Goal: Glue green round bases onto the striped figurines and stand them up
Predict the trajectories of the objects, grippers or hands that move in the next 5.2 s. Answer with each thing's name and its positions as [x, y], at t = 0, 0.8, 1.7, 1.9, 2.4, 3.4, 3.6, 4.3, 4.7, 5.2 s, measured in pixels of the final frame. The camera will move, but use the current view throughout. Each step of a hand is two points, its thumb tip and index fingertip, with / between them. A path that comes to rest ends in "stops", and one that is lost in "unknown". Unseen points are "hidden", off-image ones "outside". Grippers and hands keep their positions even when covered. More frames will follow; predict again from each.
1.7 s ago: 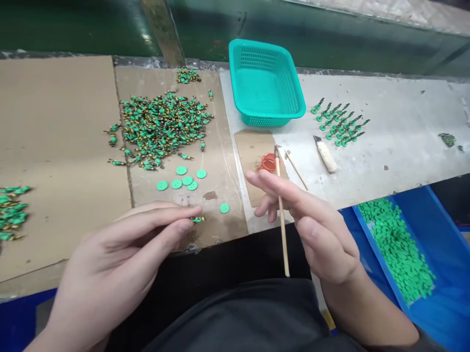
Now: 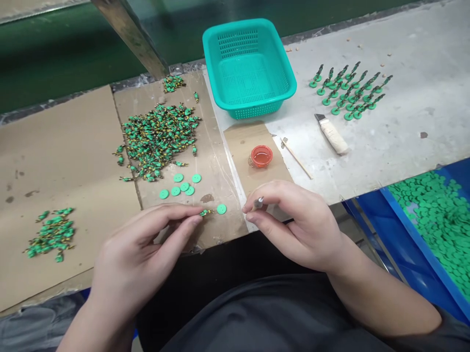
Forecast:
wooden glue applicator stick with needle tip: [259, 202] [250, 200] [250, 203] [228, 186] [231, 173] [201, 177] [197, 183] [224, 167] [229, 179] [224, 185]
green striped figurine: [206, 212] hidden hidden [219, 207] [219, 208] hidden hidden [220, 208] hidden hidden
right hand: [246, 219]/[249, 220] [244, 217]/[250, 217] [247, 218]/[250, 217] [237, 209]/[238, 210] [240, 199]/[238, 203] [219, 200]/[223, 206] [219, 203]/[220, 212] [228, 199]/[225, 204] [225, 209]/[221, 209] [221, 210]/[219, 213]

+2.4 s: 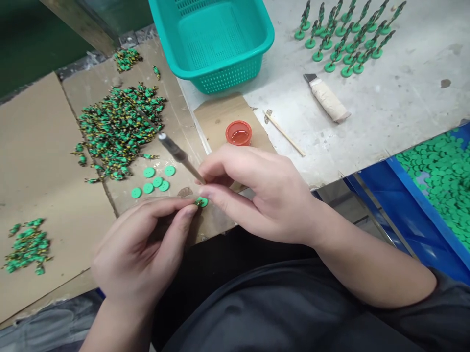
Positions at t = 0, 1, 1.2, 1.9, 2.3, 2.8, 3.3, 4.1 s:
wooden glue applicator stick with needle tip: [184, 159] [143, 168] [134, 177] [173, 153] [183, 167] [181, 176] [167, 188] [228, 149]
right hand: [202, 192]/[202, 197] [176, 196]/[185, 203] [175, 200]/[181, 211] [190, 193]/[185, 201] [181, 207]/[182, 207] [180, 209]/[183, 211] [180, 215]/[183, 217] [200, 198]/[220, 201]

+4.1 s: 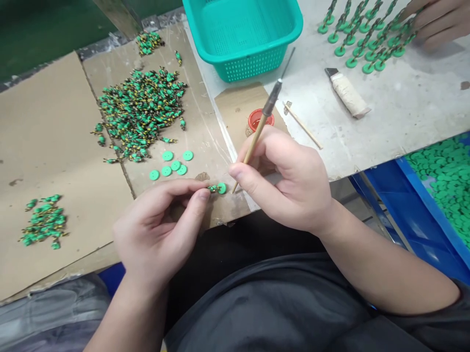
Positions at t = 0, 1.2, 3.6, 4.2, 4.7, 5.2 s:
wooden glue applicator stick with needle tip: [258, 129] [223, 288] [191, 159] [267, 121] [243, 184] [235, 208]
green round base: [222, 188] outside hidden [210, 192] [193, 297] hidden
green striped figurine: [213, 189] [141, 347] hidden hidden [173, 294] hidden
right hand: [230, 173]/[244, 182] [188, 338]/[196, 343] [178, 200]/[195, 206] [217, 166]/[228, 177] [224, 200]/[238, 211] [219, 226]/[231, 231]

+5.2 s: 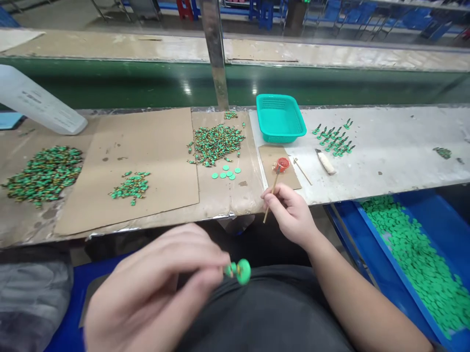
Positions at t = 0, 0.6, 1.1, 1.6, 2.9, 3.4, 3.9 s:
wooden glue applicator stick with needle tip: [272, 193] [264, 256] [268, 239] [273, 227] [321, 216] [367, 216] [382, 200]
green round base: [243, 272] [218, 300] [238, 274] hidden hidden hidden hidden
green striped figurine: [231, 270] [207, 285] [232, 263] hidden hidden hidden hidden
left hand: [210, 265]/[217, 267] [201, 271]/[201, 282] [235, 244]/[221, 261] unknown
right hand: [264, 198]/[264, 207] [234, 291]/[236, 280] [242, 269]/[245, 269] [249, 259]/[247, 250] [299, 221]/[299, 226] [353, 213]/[345, 220] [385, 200]/[348, 214]

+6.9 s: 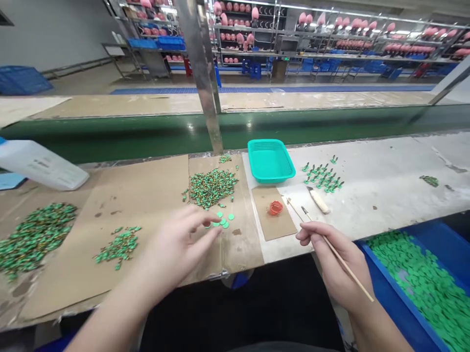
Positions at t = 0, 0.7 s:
wooden glue applicator stick with needle tip: [336, 253] [333, 237]
green round base: [231, 217] [249, 235]
left hand: [214, 227]/[213, 225] [242, 238]/[250, 234]
right hand: [312, 236]/[300, 229] [315, 224]/[304, 217]

